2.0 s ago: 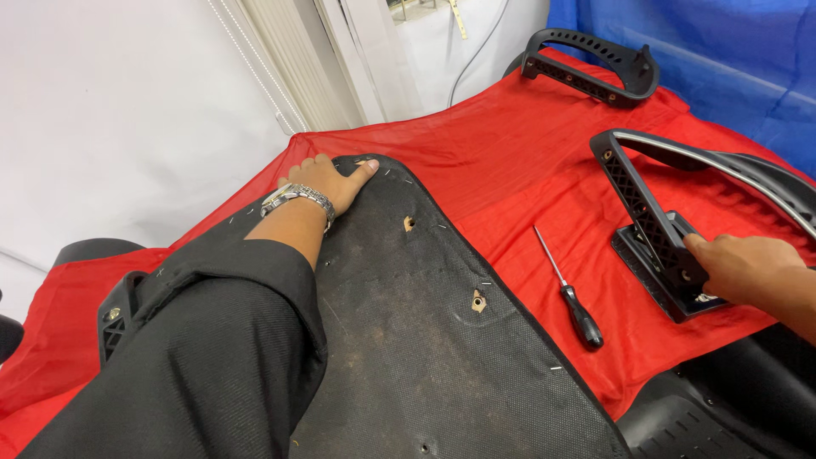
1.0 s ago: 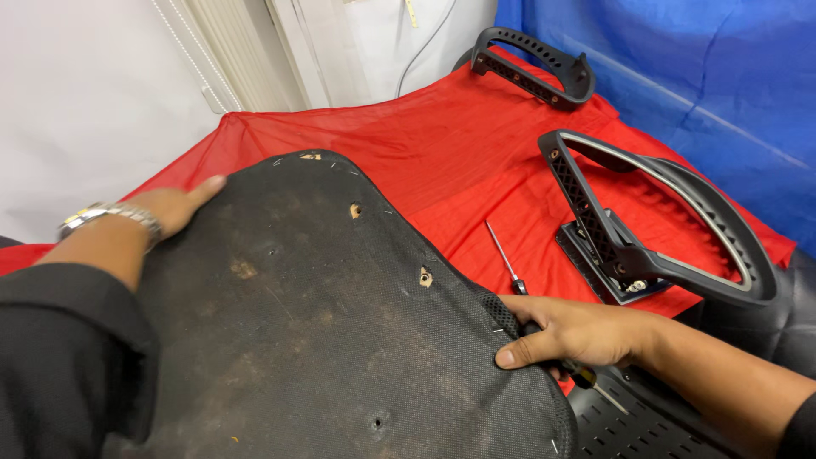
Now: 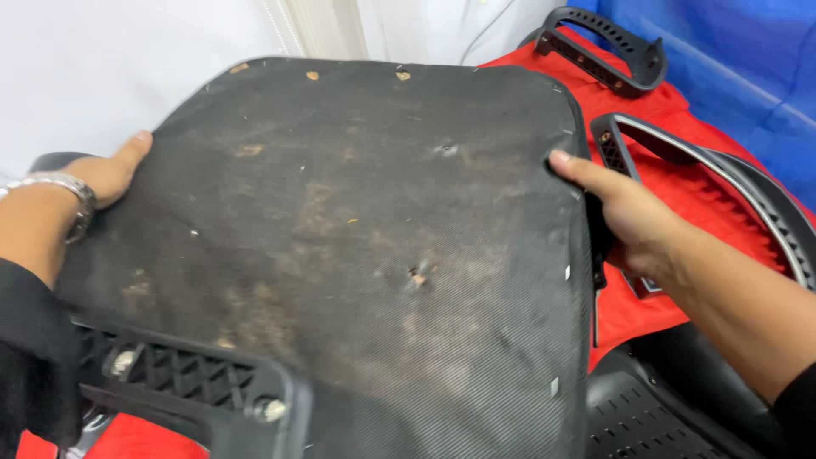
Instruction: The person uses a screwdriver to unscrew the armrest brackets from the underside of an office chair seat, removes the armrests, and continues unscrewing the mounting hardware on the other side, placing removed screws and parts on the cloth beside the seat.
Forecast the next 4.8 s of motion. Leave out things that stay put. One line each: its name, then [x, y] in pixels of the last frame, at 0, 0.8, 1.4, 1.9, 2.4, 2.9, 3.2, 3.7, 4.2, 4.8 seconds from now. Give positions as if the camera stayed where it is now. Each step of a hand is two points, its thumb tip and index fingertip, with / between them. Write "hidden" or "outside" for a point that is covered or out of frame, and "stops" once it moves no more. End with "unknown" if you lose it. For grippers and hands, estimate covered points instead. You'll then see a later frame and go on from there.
black chair seat: [351, 242] [397, 268] [399, 272] [394, 274] [370, 261] stops
black-handled screwdriver: [598, 278] [574, 242] [547, 236] [575, 257] [465, 227] [454, 298] [452, 314] [460, 335] [442, 333] [423, 329]
left hand: [146, 138]/[107, 172] [203, 247]/[195, 290] [215, 269]/[207, 312] [229, 286]/[225, 331] [343, 321]/[335, 309] [444, 369]/[436, 336] [438, 367]/[435, 343] [440, 370]/[432, 337] [437, 370]/[440, 338] [445, 378]/[436, 327]
right hand: [560, 160]/[545, 195] [508, 163]/[520, 187] [483, 179]/[502, 201] [491, 203]/[516, 206] [456, 238]/[430, 214] [451, 286]/[462, 271] [454, 305]/[460, 290] [467, 328]/[476, 311] [444, 338]/[447, 317] [435, 340]/[428, 328]

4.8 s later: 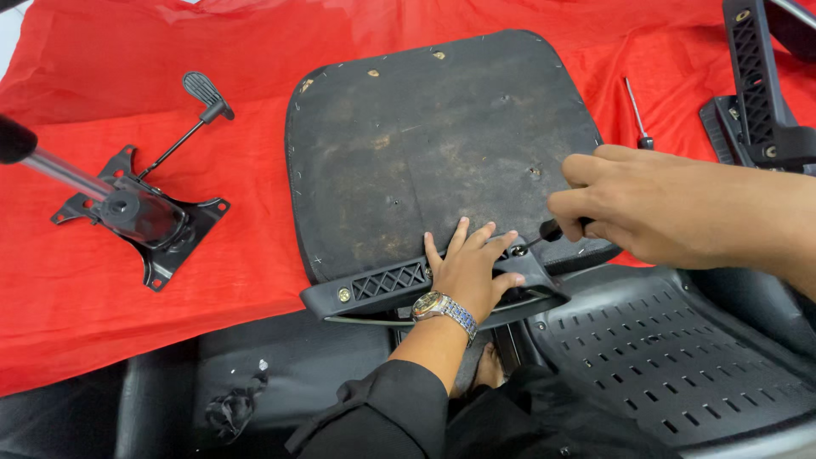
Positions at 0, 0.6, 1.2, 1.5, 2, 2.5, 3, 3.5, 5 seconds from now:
black-handled screwdriver: [553, 229] [556, 226] [555, 244] [547, 247] [531, 248] [562, 252] [552, 248] [558, 241] [567, 241]
left hand: [522, 283]/[514, 235] [520, 273]/[523, 243] [526, 270]/[526, 253] [533, 304]/[521, 238] [522, 259]/[521, 255] [530, 278]/[531, 246] [526, 263]/[524, 251] [533, 282]/[532, 238] [530, 279]/[522, 248]
right hand: [570, 240]/[555, 229] [574, 241]/[557, 217] [566, 238]/[592, 222] [557, 259]/[557, 236] [528, 268]/[532, 231] [586, 275]/[571, 241] [563, 249]/[576, 224] [577, 247]/[571, 208] [591, 232]/[575, 206]

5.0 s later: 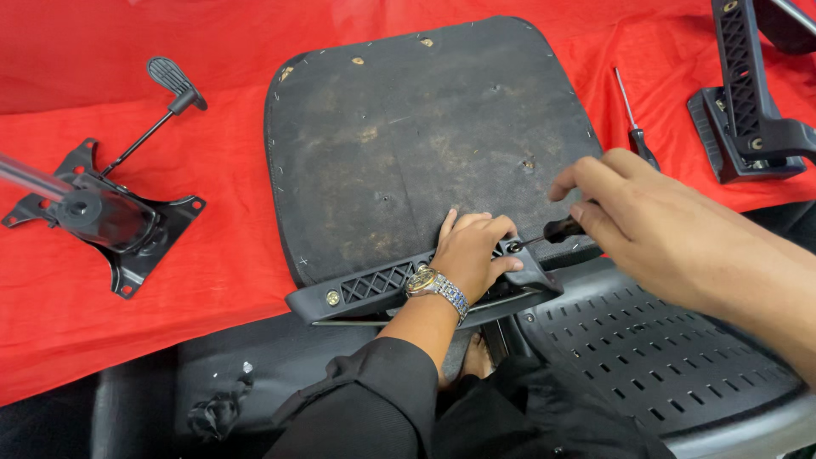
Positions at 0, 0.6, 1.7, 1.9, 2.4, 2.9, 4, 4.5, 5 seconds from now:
left hand: [519, 268]/[511, 237] [519, 265]/[508, 238] [513, 256]/[511, 235] [508, 250]/[512, 235] [510, 251]/[513, 236] [502, 239]/[517, 233] [510, 241]/[515, 228] [502, 236]/[512, 235] [500, 235]/[508, 233]
right hand: [583, 221]/[567, 194] [554, 251]/[541, 209] [596, 225]/[578, 195] [573, 226]/[576, 186] [548, 239]/[547, 188] [592, 231]/[591, 183] [562, 245]/[547, 204] [573, 259]/[552, 224] [556, 251]/[540, 202]

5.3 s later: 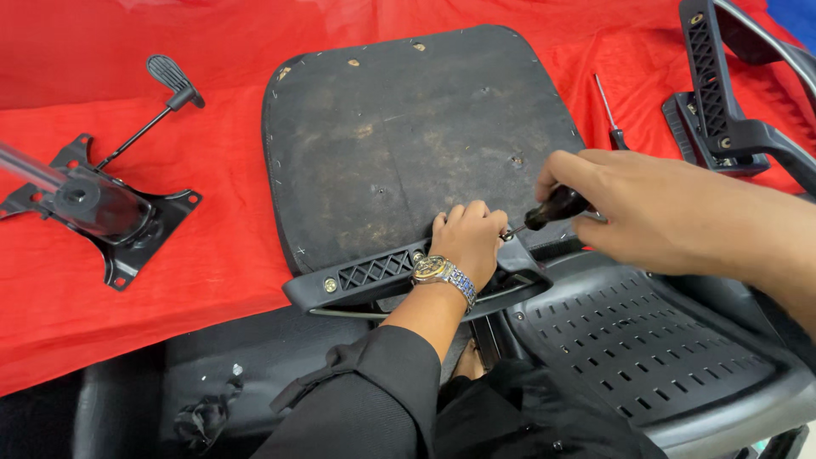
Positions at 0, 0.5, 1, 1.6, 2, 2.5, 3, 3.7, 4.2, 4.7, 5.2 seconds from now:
black-handled screwdriver: [541, 217] [544, 218] [539, 217] [527, 218] [539, 210] [532, 219] [539, 219] [538, 222] [532, 219] [544, 218] [549, 198]
left hand: [499, 244]/[501, 234] [498, 246]/[498, 231] [493, 240]/[492, 235] [488, 240]/[493, 226] [499, 254]/[497, 225] [492, 236]/[491, 237] [489, 240]/[499, 239] [498, 251]/[495, 246] [498, 254]/[497, 250] [495, 242]/[484, 240] [492, 244]/[495, 235]
right hand: [547, 220]/[541, 192] [563, 208]/[579, 186] [551, 212]/[553, 178] [548, 218]/[561, 185] [546, 219]/[533, 175] [534, 214]/[529, 176] [554, 232]/[528, 196] [536, 239]/[512, 207] [568, 209]/[522, 209] [569, 228]/[529, 213] [564, 201]/[529, 180]

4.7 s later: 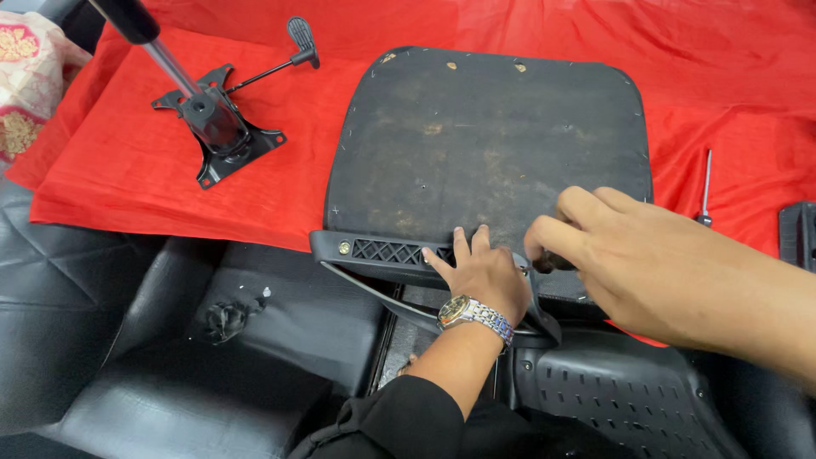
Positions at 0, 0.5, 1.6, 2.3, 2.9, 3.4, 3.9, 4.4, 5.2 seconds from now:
black-handled screwdriver: [547, 261] [557, 244] [566, 246] [560, 247] [558, 252] [558, 250] [561, 254] [564, 261] [558, 264]
left hand: [513, 272]/[505, 266] [508, 272]/[515, 266] [515, 270]/[510, 270] [520, 270]/[524, 261] [519, 268]/[521, 261] [522, 270]/[523, 265] [525, 271]/[526, 268] [528, 279]/[529, 273] [528, 284]/[525, 273]
right hand: [567, 280]/[536, 252] [567, 252]/[547, 220] [577, 258]/[560, 198] [556, 255]/[558, 203] [593, 256]/[607, 227] [563, 256]/[562, 207] [569, 271]/[580, 225] [587, 271]/[572, 231] [590, 287]/[589, 243]

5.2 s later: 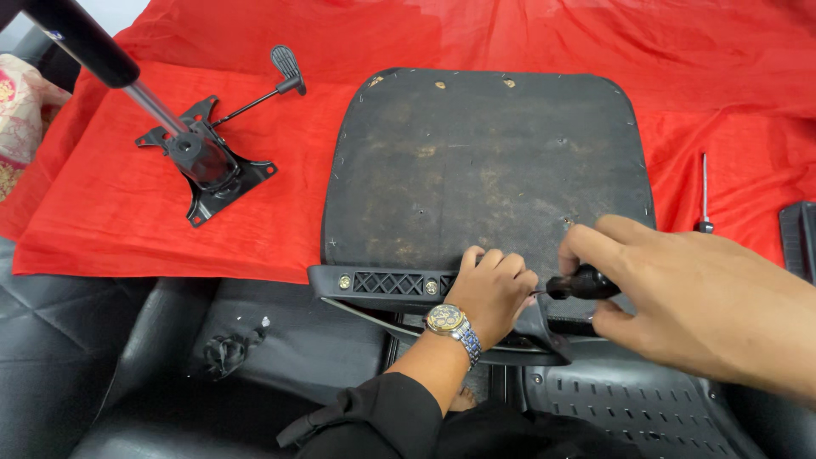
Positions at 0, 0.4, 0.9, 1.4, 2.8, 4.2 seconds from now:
black-handled screwdriver: [564, 287] [575, 287] [573, 285] [571, 291] [572, 271] [521, 258]
left hand: [531, 301]/[528, 291] [534, 306]/[536, 296] [535, 306]/[539, 296] [538, 305]/[536, 294] [594, 296]/[567, 260] [532, 274]/[512, 246]
right hand: [599, 309]/[592, 262] [592, 292]/[590, 248] [600, 300]/[609, 265] [589, 306]/[583, 267] [588, 294]/[601, 244] [532, 286]/[556, 284]

